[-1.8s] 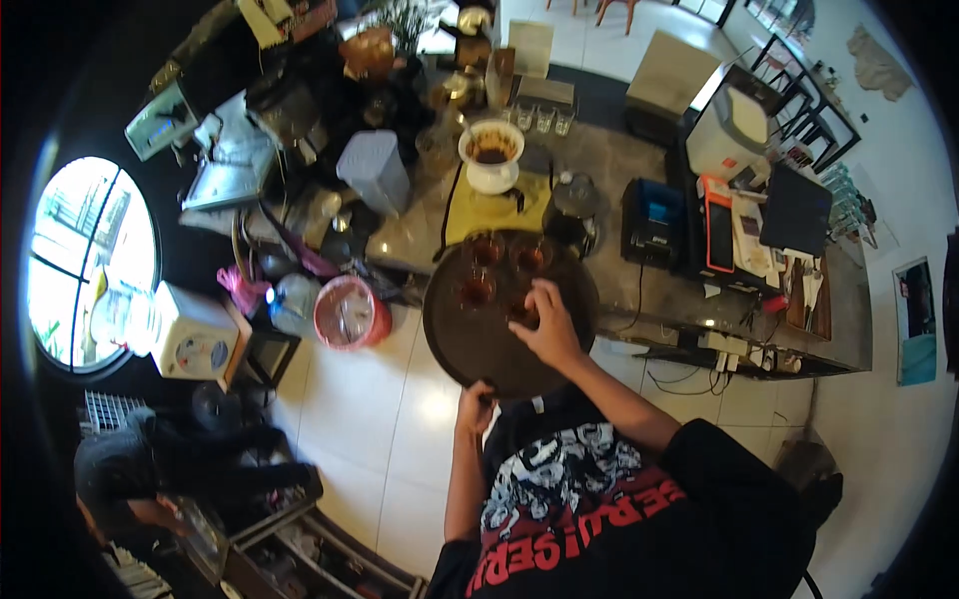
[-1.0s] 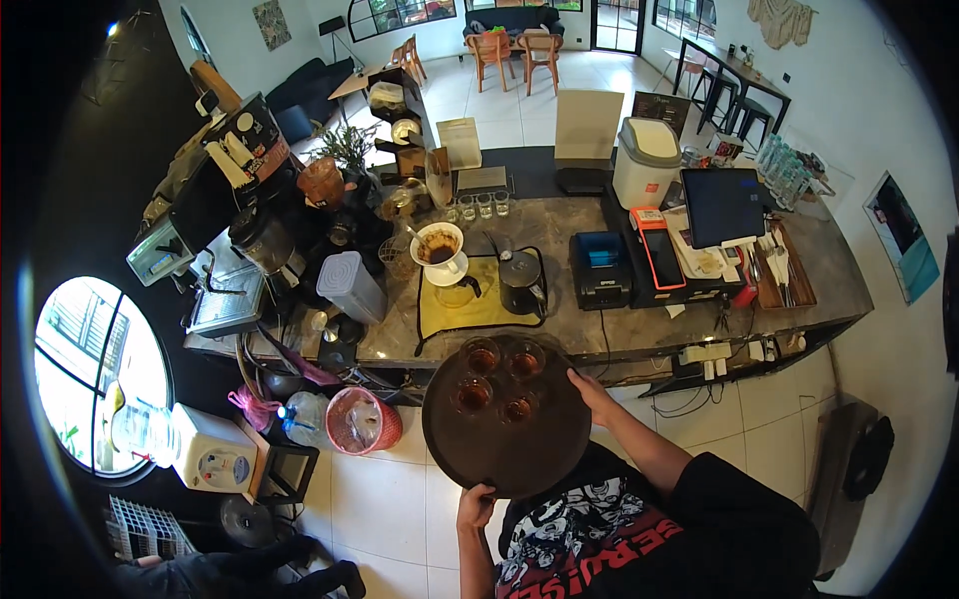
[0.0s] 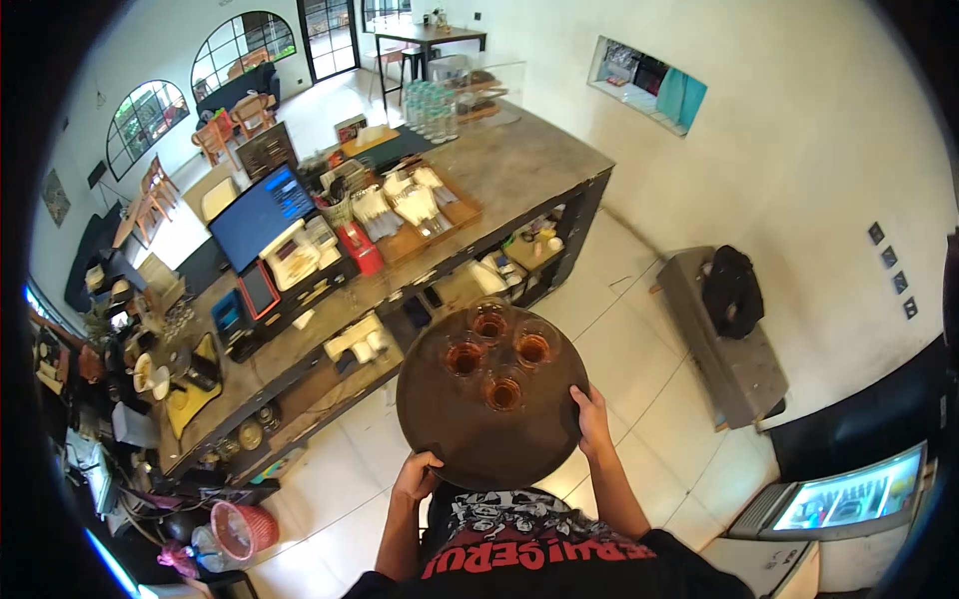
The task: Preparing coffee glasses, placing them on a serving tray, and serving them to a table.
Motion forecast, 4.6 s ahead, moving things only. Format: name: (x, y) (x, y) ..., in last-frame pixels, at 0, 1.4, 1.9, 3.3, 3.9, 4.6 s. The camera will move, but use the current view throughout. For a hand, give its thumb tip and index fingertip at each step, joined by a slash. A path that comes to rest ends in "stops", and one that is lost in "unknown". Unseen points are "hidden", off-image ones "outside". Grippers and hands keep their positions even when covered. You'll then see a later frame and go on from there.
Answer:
round dark serving tray: (493, 397) (664, 176) (616, 118) (499, 62) (483, 53) (476, 60)
glass of coffee: (503, 392) (677, 163) (627, 106) (510, 30) (506, 14) (498, 28)
glass of coffee: (535, 346) (689, 148) (632, 93) (503, 40) (485, 31) (475, 40)
glass of coffee: (490, 322) (670, 143) (614, 91) (487, 42) (469, 34) (459, 44)
glass of coffee: (465, 356) (656, 157) (605, 105) (483, 55) (465, 47) (458, 56)
left hand: (437, 462)/(445, 447) (635, 193)/(637, 189) (602, 135)/(601, 133) (500, 69)/(495, 70) (486, 60)/(482, 62) (478, 63)/(475, 68)
right hand: (572, 386)/(566, 378) (700, 181)/(699, 184) (651, 118)/(645, 121) (505, 44)/(505, 35) (504, 22)/(508, 14) (495, 33)/(502, 24)

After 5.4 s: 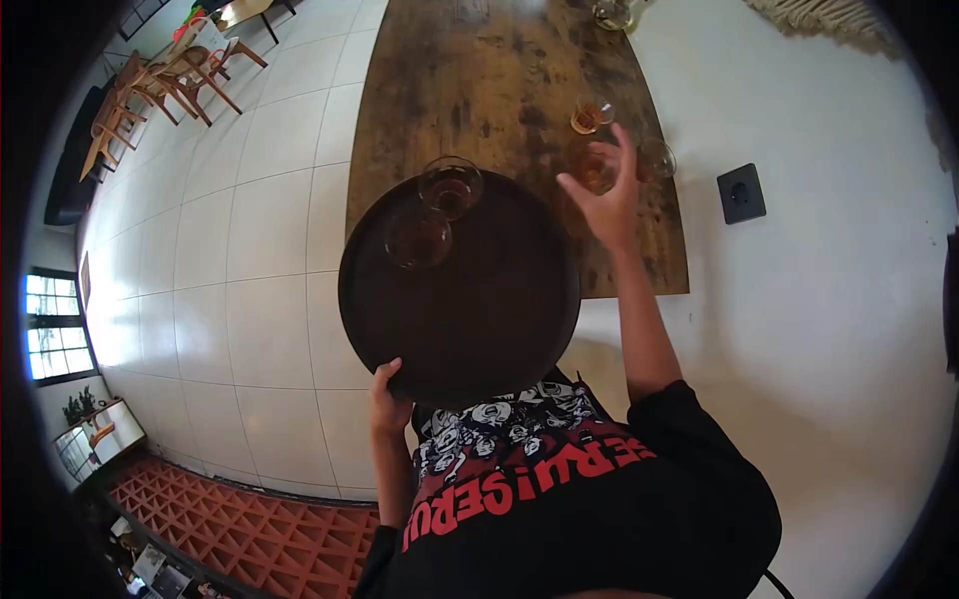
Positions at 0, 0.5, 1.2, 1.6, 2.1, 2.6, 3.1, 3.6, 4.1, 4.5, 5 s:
round dark serving tray: (460, 288) (457, 287) (460, 287) (462, 288) (459, 294) (419, 320) (413, 345) (436, 536) outside outside outside
glass of coffee: (450, 187) (459, 183) (475, 159) (527, 105) (522, 114) hidden hidden hidden hidden hidden hidden
glass of coffee: (418, 238) (433, 232) (430, 229) (432, 227) (425, 236) (523, 136) hidden hidden hidden hidden hidden
left hand: (394, 361)/(408, 337) (404, 361)/(414, 341) (409, 362)/(414, 345) (410, 359)/(413, 341) (407, 359)/(411, 344) (401, 413)/(394, 398) (454, 401)/(436, 399) (489, 539)/(477, 528) (537, 576)/(536, 574) outside/(513, 597) outside
right hand: (561, 178)/(613, 127) (588, 184)/(644, 146) (477, 169)/(467, 105) (521, 117)/(521, 75) (436, 264)/(396, 199) (515, 156)/(518, 102) (485, 103)/(474, 78) (422, 452)/(418, 451) (462, 570)/(463, 568) outside outside

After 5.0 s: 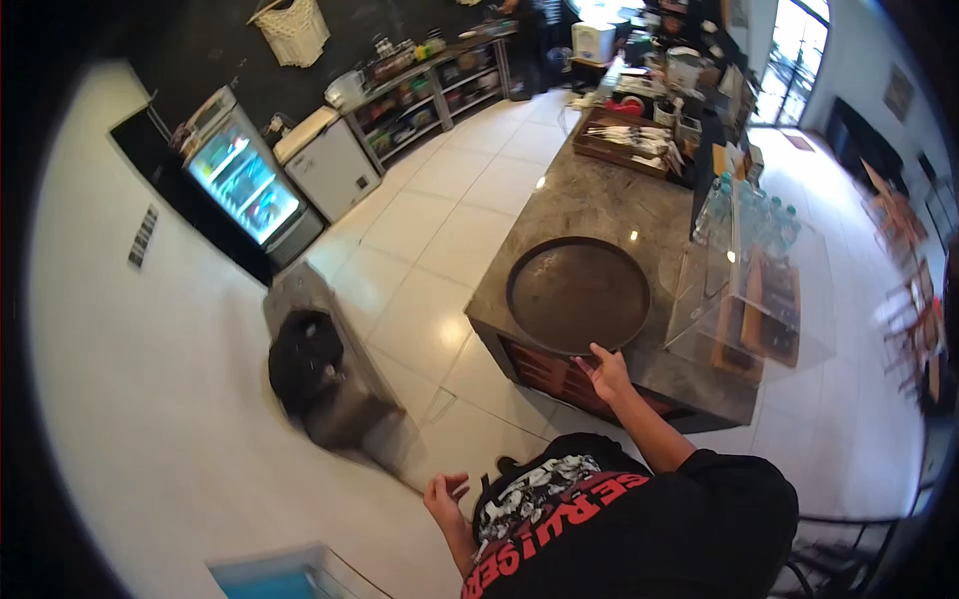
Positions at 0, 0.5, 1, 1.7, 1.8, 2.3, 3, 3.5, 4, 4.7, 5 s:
round dark serving tray: (578, 297) (603, 294) stops
left hand: (435, 473)/(450, 474) (402, 345)/(409, 344) (376, 273)/(375, 266) (441, 183)/(456, 161) (456, 171)/(472, 150) (490, 100)/(489, 111) (554, 73)/(561, 73) (597, 58)/(597, 60) (627, 60)/(627, 65) (645, 68)/(658, 67) (646, 73)/(658, 74)
right hand: (593, 345)/(597, 336) (528, 334)/(524, 339) (375, 249)/(356, 270) (490, 150)/(473, 149) (502, 150)/(488, 150) (486, 104)/(482, 113) (546, 72)/(547, 78) (591, 64)/(589, 65) (652, 52)/(643, 57) (661, 58)/(663, 59) (658, 57)/(659, 59)

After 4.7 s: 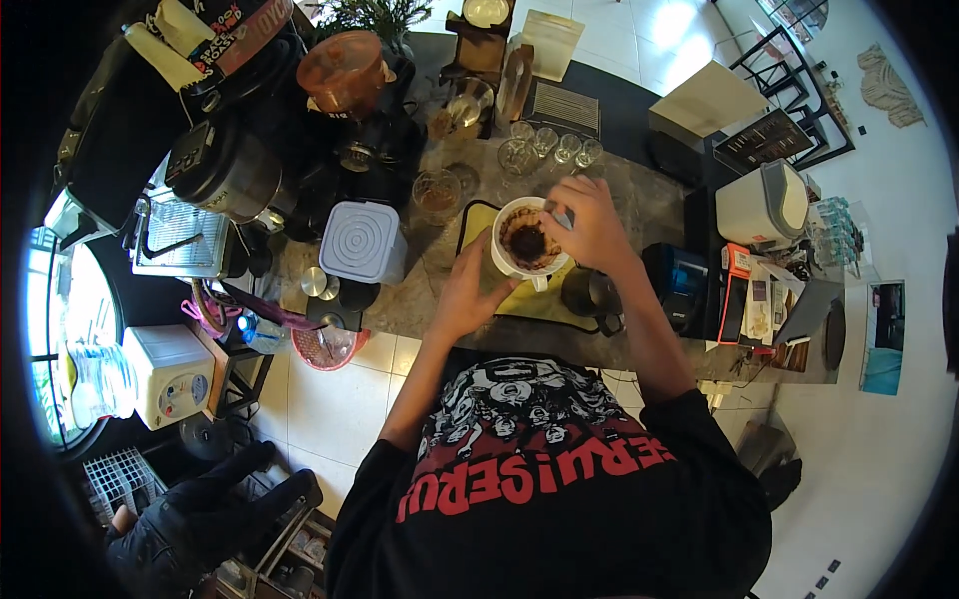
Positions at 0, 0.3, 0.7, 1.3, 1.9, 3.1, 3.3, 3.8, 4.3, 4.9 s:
tall translucent plastic container: (373, 252) (373, 252) (373, 252) (373, 252) (373, 252) (373, 252) (373, 252) (391, 273) (406, 326) (394, 306)
square pale blue lid: (360, 241) (360, 241) (360, 241) (360, 241) (360, 241) (360, 241) (360, 241) (376, 263) (413, 317) (392, 300)
left hand: (512, 280)/(487, 231) (514, 276)/(502, 237) (510, 272)/(502, 241) (508, 270)/(498, 239) (511, 270)/(499, 239) (491, 274)/(473, 251) (429, 275)/(370, 277) (404, 276)/(330, 261) (439, 320)/(367, 317) (418, 329)/(380, 281)
right hand: (542, 219)/(553, 212) (551, 230)/(559, 229) (555, 226)/(560, 225) (557, 221)/(562, 220) (577, 206)/(580, 204) (540, 217)/(551, 213) (549, 206)/(556, 193) (585, 233)/(583, 218) (425, 360)/(393, 314) (436, 337)/(408, 290)

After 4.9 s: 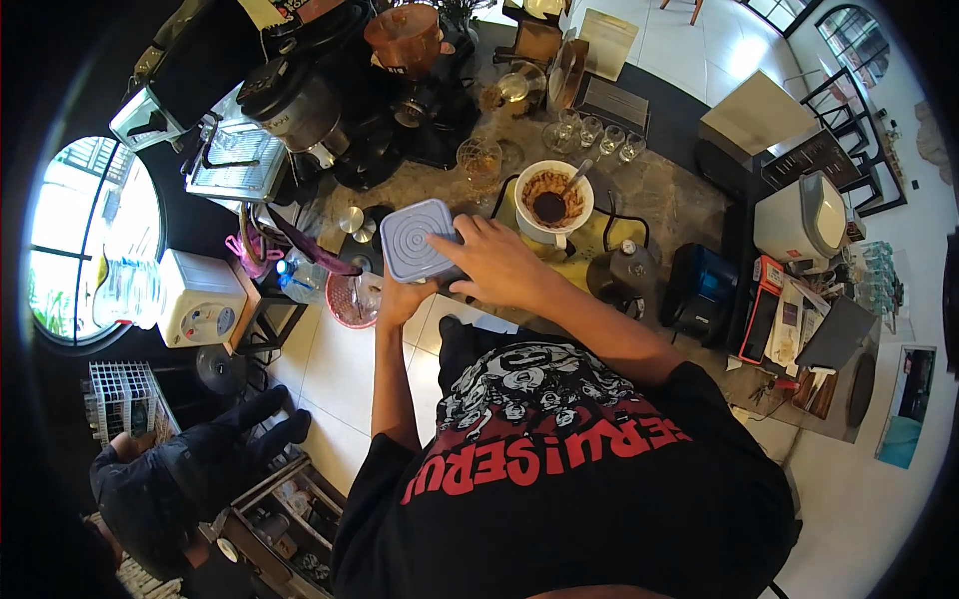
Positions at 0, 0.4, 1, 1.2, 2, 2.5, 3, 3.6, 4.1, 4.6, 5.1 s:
tall translucent plastic container: (424, 258) (426, 255) (431, 263) (432, 262) (435, 265) (439, 257) (438, 255) (441, 255) (442, 252) (442, 254) (444, 261)
left hand: (442, 285)/(416, 234) (448, 261)/(397, 223) (440, 266)/(419, 217) (439, 269)/(417, 220) (444, 275)/(431, 225) (453, 285)/(427, 224) (457, 275)/(426, 218) (456, 272)/(423, 217) (465, 270)/(423, 221) (462, 273)/(423, 221) (463, 278)/(424, 222)
right hand: (455, 287)/(437, 236) (423, 293)/(425, 249) (411, 280)/(389, 217) (414, 280)/(391, 220) (417, 282)/(389, 233) (418, 276)/(396, 233) (432, 260)/(398, 225) (432, 252)/(404, 228) (426, 250)/(400, 228) (424, 249)/(398, 225) (456, 253)/(411, 221)

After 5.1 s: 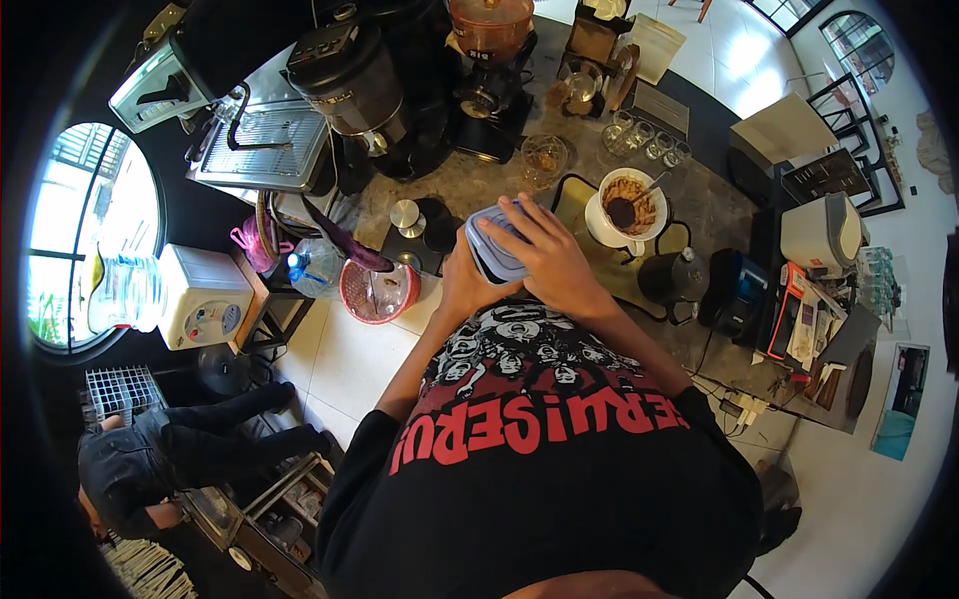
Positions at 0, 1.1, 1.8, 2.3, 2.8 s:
square pale blue lid: (505, 241) (508, 236) (494, 237) (493, 234) (489, 227)
right hand: (525, 255)/(484, 221) (522, 251)/(483, 222) (506, 254)/(469, 225) (475, 276)/(486, 187) (472, 260)/(477, 181)

